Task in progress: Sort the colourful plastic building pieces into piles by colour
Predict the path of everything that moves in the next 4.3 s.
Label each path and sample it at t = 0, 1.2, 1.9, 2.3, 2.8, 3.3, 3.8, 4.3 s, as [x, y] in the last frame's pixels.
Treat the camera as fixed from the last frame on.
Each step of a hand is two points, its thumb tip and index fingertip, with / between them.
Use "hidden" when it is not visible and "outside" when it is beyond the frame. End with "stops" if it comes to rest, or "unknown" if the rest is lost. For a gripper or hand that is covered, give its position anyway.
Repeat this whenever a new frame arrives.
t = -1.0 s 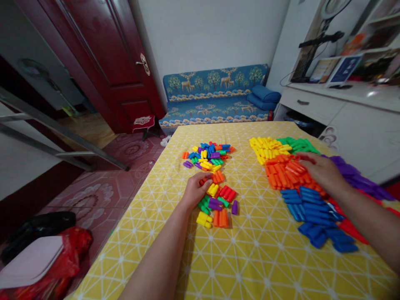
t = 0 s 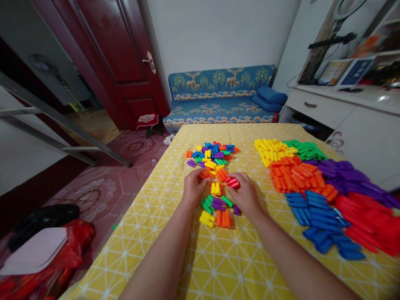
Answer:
orange plastic building piece: [222, 175] [220, 175] [263, 165] [318, 158] hidden hidden hidden hidden
orange plastic building piece: [206, 175] hidden [212, 183] [212, 182] [212, 179] [220, 185] [254, 180] [330, 177]
left hand: [209, 179]/[207, 170] [217, 179]/[214, 172] [219, 188]/[218, 182] [218, 187]/[217, 181] [217, 184]/[214, 173] [225, 190]/[220, 176] [220, 183]/[221, 181] [219, 182]/[220, 181]
right hand: [232, 187]/[227, 177] [227, 176]/[223, 170] [260, 163]/[265, 156] [309, 155]/[315, 161] [305, 154]/[313, 155] [230, 193]/[220, 178] [258, 178]/[258, 174] [334, 172]/[331, 169]

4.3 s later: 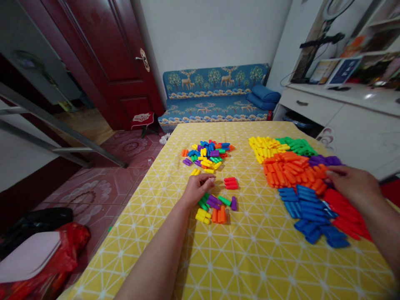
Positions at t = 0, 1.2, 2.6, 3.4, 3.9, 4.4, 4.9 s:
red plastic building piece: [231, 183] [237, 172] [238, 169] [235, 172] [231, 178] [230, 182] [229, 183]
orange plastic building piece: [219, 215] [219, 215] [219, 215] [219, 215] [212, 179] [212, 184] [211, 181]
left hand: [215, 179]/[216, 179] [217, 153]/[214, 141] unknown
right hand: [324, 167]/[321, 164] [235, 175]/[237, 169] [236, 172]/[239, 169] [232, 176]/[235, 171] [229, 179]/[229, 175] [224, 184]/[221, 170] [226, 180]/[227, 177]

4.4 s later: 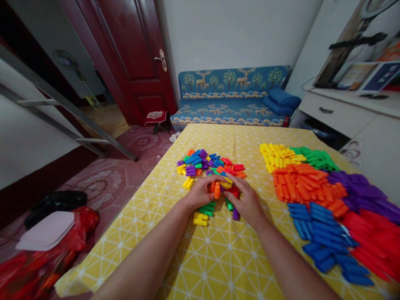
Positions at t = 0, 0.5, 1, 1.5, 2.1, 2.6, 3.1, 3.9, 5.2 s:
yellow plastic building piece: [226, 182] [228, 185] [227, 185] [223, 186] [257, 163] hidden hidden hidden hidden
yellow plastic building piece: hidden hidden hidden hidden hidden hidden [201, 188] [201, 188] [219, 195]
left hand: [222, 194]/[226, 183] [219, 190]/[222, 175] [222, 189]/[223, 178] [217, 182]/[223, 182] [214, 181]/[220, 180] [215, 180]/[220, 180] [197, 170]/[187, 158] [200, 167]/[208, 168] [205, 178]/[206, 174]
right hand: [228, 191]/[226, 175] [230, 187]/[231, 183] [235, 184]/[234, 180] [227, 191]/[224, 182] [258, 166]/[263, 159] [288, 146]/[292, 149] [223, 192]/[233, 177] [208, 205]/[200, 195] [216, 196]/[217, 190]

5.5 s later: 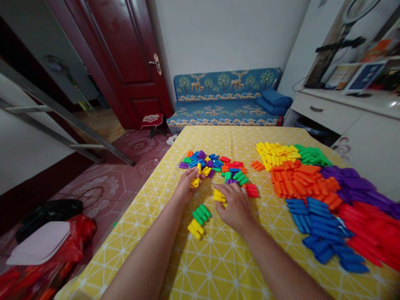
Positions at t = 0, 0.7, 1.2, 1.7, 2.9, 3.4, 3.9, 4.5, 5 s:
red plastic building piece: [252, 191] [252, 191] [252, 191] [252, 191] [229, 191] [229, 192] hidden hidden hidden
yellow plastic building piece: [219, 196] [216, 198] [220, 194] [262, 162] hidden hidden hidden hidden hidden
purple plastic building piece: hidden hidden hidden [228, 186] [221, 185] [217, 185] [219, 186] [222, 185] [237, 180]
green plastic building piece: hidden hidden hidden [241, 178] [225, 176] [224, 179] [235, 186] [231, 186] [227, 187]
yellow plastic building piece: [196, 182] [202, 179] [206, 176] [206, 175] [211, 183] [210, 188] hidden hidden hidden
left hand: [200, 168]/[201, 169] [203, 175]/[203, 159] [206, 169]/[212, 180] [213, 177]/[214, 175] [217, 188]/[219, 181] [218, 193]/[221, 182] [224, 190]/[223, 185] [224, 189]/[222, 188] [214, 180]/[215, 180]
right hand: [218, 200]/[213, 187] [213, 202]/[210, 187] [219, 196]/[217, 185] [258, 164]/[263, 157] [225, 191]/[229, 175] [221, 193]/[226, 173] [227, 182]/[227, 177] [220, 186]/[221, 182] [236, 181]/[235, 179]

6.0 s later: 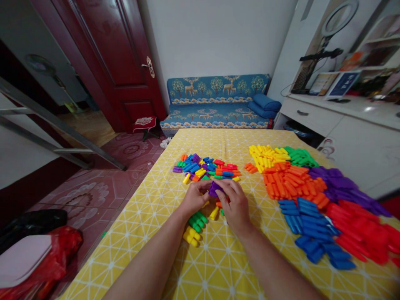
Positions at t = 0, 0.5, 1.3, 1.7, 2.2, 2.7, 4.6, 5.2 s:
purple plastic building piece: [214, 189] [217, 191] [336, 172] hidden hidden hidden hidden hidden
green plastic building piece: [222, 190] [222, 190] [222, 190] [222, 190] [214, 193] [213, 202] hidden hidden
left hand: [216, 193]/[220, 187] [215, 191]/[214, 190] [214, 184]/[213, 185] [211, 181]/[212, 184] [207, 183]/[212, 184] [215, 193]/[217, 192] [213, 183]/[216, 187] [194, 175]/[183, 163]
right hand: [218, 190]/[213, 180] [213, 196]/[214, 184] [325, 167]/[335, 171] [224, 200]/[223, 185] [215, 205]/[211, 193] [221, 197]/[216, 193] unknown

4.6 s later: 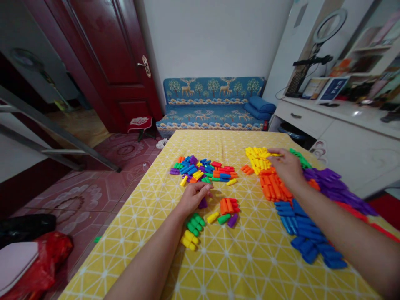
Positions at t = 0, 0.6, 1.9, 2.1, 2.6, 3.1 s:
left hand: [211, 186]/[213, 190] [192, 177]/[181, 165] [215, 199]/[216, 184] [214, 197]/[213, 187] [206, 183]/[203, 182] [195, 176]/[197, 185]

